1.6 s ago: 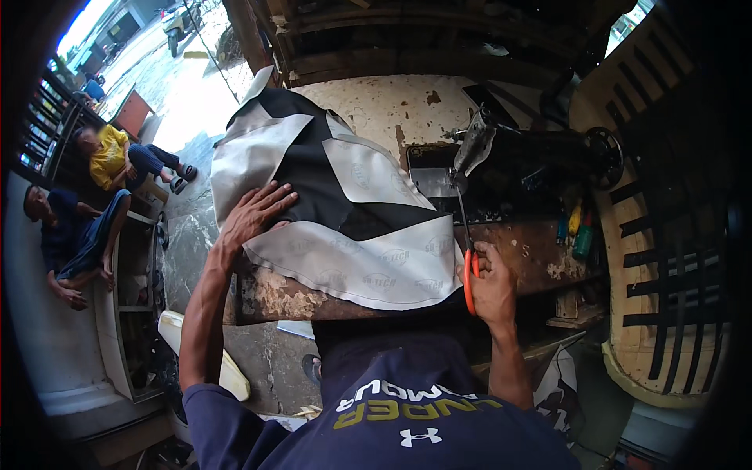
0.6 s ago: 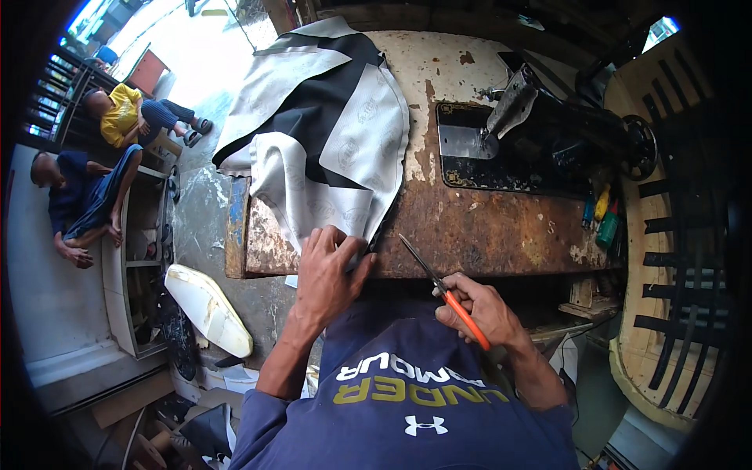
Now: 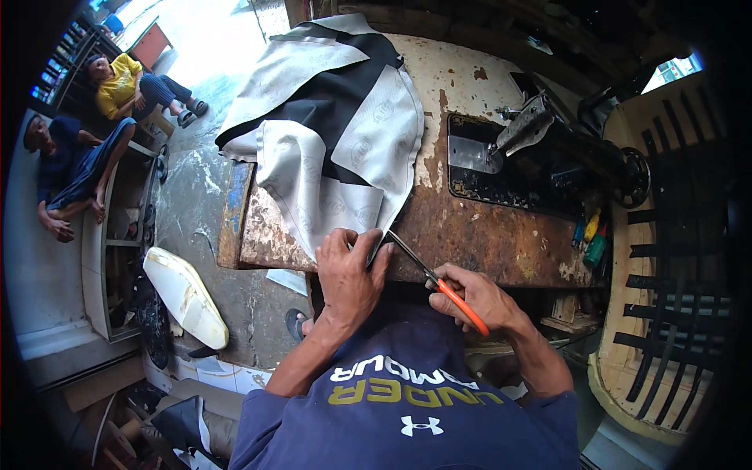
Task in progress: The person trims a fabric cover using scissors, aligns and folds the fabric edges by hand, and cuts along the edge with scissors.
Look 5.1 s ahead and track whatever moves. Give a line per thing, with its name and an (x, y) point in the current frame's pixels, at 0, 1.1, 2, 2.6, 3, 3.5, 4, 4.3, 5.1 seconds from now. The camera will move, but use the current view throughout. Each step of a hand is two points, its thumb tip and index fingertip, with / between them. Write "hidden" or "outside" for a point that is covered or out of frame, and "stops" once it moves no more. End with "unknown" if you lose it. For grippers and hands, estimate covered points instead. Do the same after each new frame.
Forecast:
black and grey fabric seat cover: (331, 127) (326, 129) (323, 130) (322, 130) (320, 134) (317, 137) (305, 139) stops
orange-handled scissors: (437, 281) (448, 286) (436, 270) (435, 276) (419, 273) (407, 276) (424, 273) (419, 266) (406, 251)
left hand: (383, 251)/(377, 233) (370, 257)/(359, 248) (379, 248)/(371, 233) (369, 248)/(370, 238) (375, 262)/(381, 255) (361, 267)/(365, 256) (294, 262)/(293, 247) (353, 225)/(346, 211) (350, 219)/(344, 210)
right hand: (426, 300)/(433, 288) (437, 309)/(439, 294) (426, 291)/(431, 279) (428, 296)/(435, 288) (410, 291)/(419, 288) (397, 297)/(408, 288) (416, 295)/(412, 285) (411, 285)/(411, 276) (399, 254)/(404, 269)

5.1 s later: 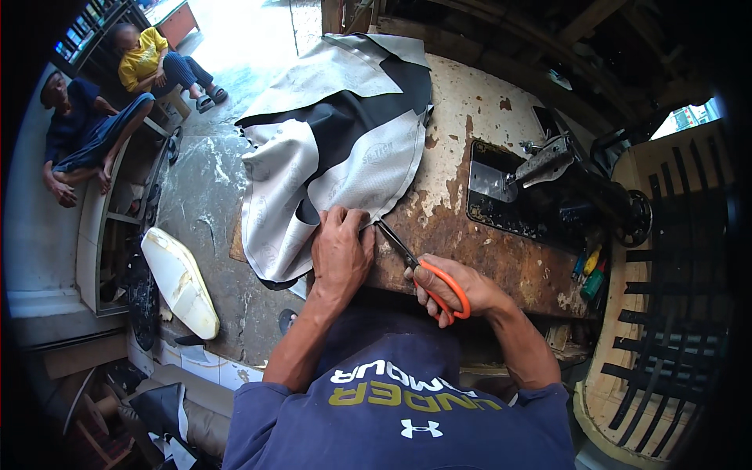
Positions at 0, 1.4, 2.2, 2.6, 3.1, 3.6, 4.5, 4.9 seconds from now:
black and grey fabric seat cover: (334, 145) (333, 144) (325, 155) (325, 155) (345, 134) (363, 165) stops
orange-handled scissors: (419, 266) (411, 270) (476, 235) (503, 234) stops
left hand: (368, 229)/(364, 219) (365, 240)/(368, 223) (479, 413)/(520, 395) (488, 389)/(523, 385) (356, 171)/(339, 150) (432, 279)/(430, 267) (432, 287)/(437, 268) (432, 287)/(438, 267)
right hand: (415, 268)/(414, 283) (401, 279)/(411, 290) (460, 248)/(468, 239) (498, 232)/(493, 227) (486, 235)/(483, 233) stops

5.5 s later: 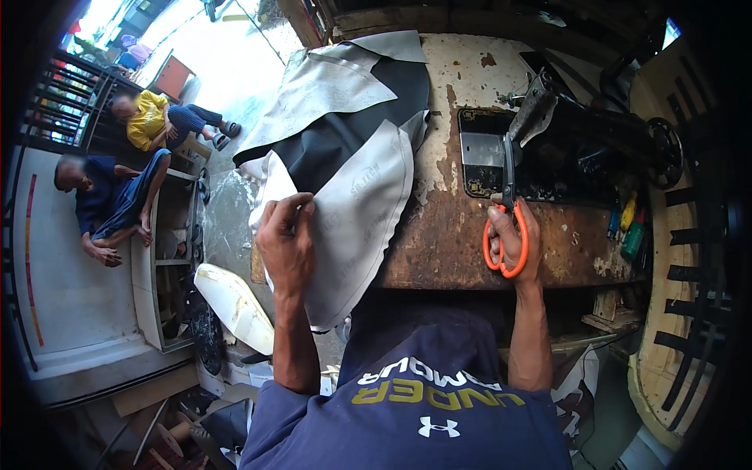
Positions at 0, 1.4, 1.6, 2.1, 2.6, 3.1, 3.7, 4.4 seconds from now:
orange-handled scissors: (508, 206) (511, 191) (497, 192) (509, 193) (497, 209) (456, 273) (448, 267) (440, 269)
left hand: (310, 207)/(309, 197) (369, 252)/(361, 243) (432, 291)/(432, 262) (383, 245)/(377, 226) (395, 235)/(385, 226) (393, 236)/(387, 231) (392, 237)/(378, 222) (387, 236)/(374, 219)
right hand: (493, 211)/(494, 209) (511, 211)/(526, 182) (507, 250)/(525, 200) (521, 215)/(529, 180) (504, 249)/(508, 218) (450, 301)/(469, 293) (446, 293)/(458, 286) (452, 293)/(450, 294)

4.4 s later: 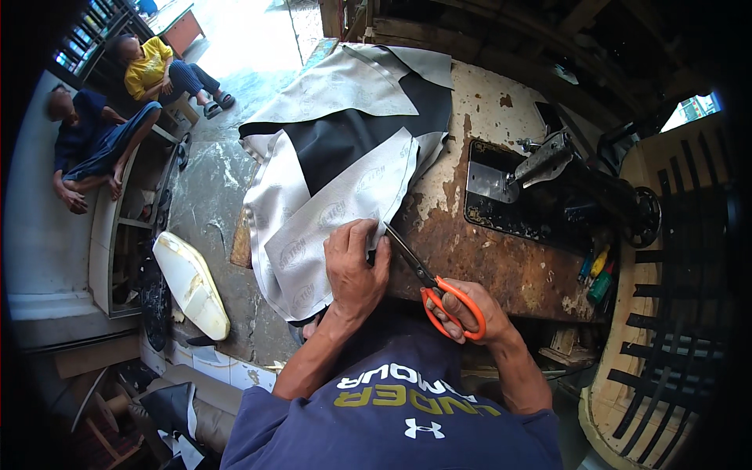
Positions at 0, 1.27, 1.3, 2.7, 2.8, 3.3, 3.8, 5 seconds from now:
orange-handled scissors: (431, 282) (420, 295) (418, 292) (405, 302) (409, 300) (389, 311) (401, 318) (419, 291)
left hand: (381, 241)/(374, 222) (381, 259)/(386, 249) (382, 264)/(387, 254) (363, 278)/(362, 269) (357, 279)/(355, 269) (358, 288)/(361, 282) (314, 273)/(314, 267) (380, 265)/(384, 250)
right hand: (440, 307)/(435, 307) (412, 317)/(421, 313) (409, 314)/(418, 312) (393, 320)/(403, 322) (396, 318)/(405, 321) (376, 333)/(393, 330) (391, 342)/(400, 330) (409, 311)/(422, 308)

